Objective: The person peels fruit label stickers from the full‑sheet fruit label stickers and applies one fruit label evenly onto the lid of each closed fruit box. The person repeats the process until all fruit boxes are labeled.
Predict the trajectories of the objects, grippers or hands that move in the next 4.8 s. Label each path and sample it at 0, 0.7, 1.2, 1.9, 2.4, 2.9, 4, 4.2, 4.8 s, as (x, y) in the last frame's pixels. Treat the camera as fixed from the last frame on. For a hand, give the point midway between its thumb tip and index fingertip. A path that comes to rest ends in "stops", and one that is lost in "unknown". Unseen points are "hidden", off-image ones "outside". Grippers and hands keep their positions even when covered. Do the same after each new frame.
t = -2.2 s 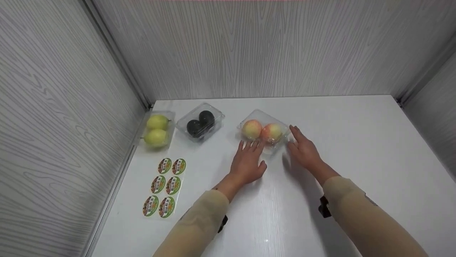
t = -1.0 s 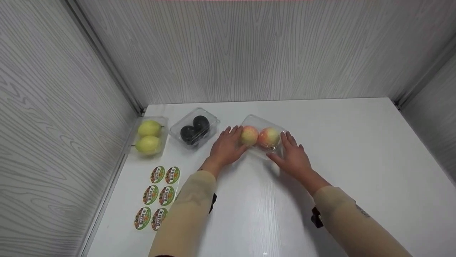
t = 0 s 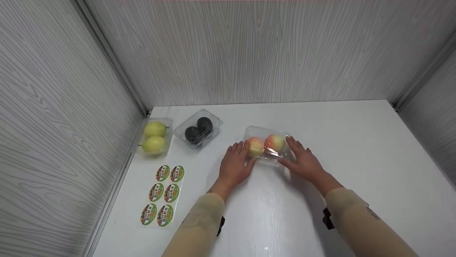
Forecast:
clear plastic box of two peaches: (266, 144) (269, 148) (272, 150) (274, 152) stops
left hand: (248, 146) (251, 152) (253, 155) (257, 157) (256, 158) (256, 159) (164, 152) (163, 164) (172, 173)
right hand: (280, 145) (286, 148) (289, 150) (293, 152) (293, 153) (295, 153) (242, 149) unknown

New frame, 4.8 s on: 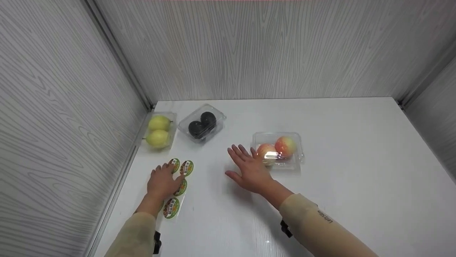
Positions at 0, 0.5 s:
sheet of oval fruit labels: (173, 186) (193, 184)
single oval fruit label sticker: (173, 166) (196, 162)
left hand: (175, 167) (197, 163)
right hand: (224, 157) (216, 164)

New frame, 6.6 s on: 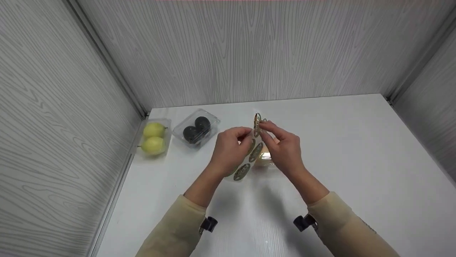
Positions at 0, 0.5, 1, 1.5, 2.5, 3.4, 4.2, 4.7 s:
sheet of oval fruit labels: (250, 150) (249, 151) (249, 153) (249, 153) (242, 157) (226, 162) (206, 176) (199, 182)
single oval fruit label sticker: (256, 126) (254, 128) (255, 131) (255, 130) (255, 138) (255, 139) (258, 140) (260, 140)
left hand: (251, 131) (251, 133) (252, 135) (252, 136) (244, 140) (222, 146) (195, 154) (186, 161)
right hand: (255, 125) (254, 131) (253, 133) (254, 136) (261, 137) (265, 139) (267, 140) (268, 141)

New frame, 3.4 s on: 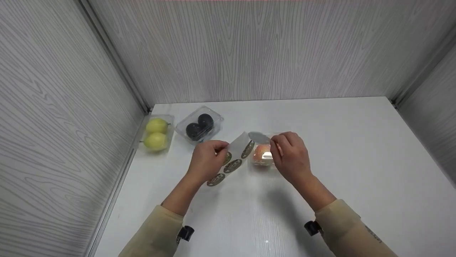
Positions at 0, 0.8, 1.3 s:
sheet of oval fruit labels: (229, 160) (208, 173) (201, 179)
left hand: (226, 144) (198, 151) (188, 158)

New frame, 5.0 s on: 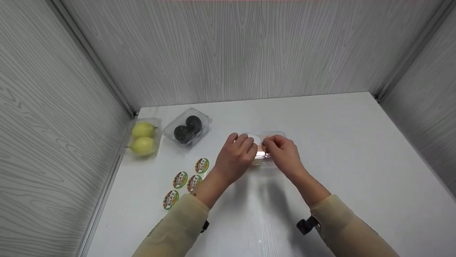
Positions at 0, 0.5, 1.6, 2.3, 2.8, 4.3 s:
single oval fruit label sticker: (254, 141) (242, 137) (256, 133) (258, 135) (261, 139) (265, 141)
left hand: (249, 140) (244, 135) (246, 128) (247, 132) (247, 137) (251, 137)
right hand: (261, 139) (267, 140) (260, 135) (264, 135) (268, 137) (271, 138)

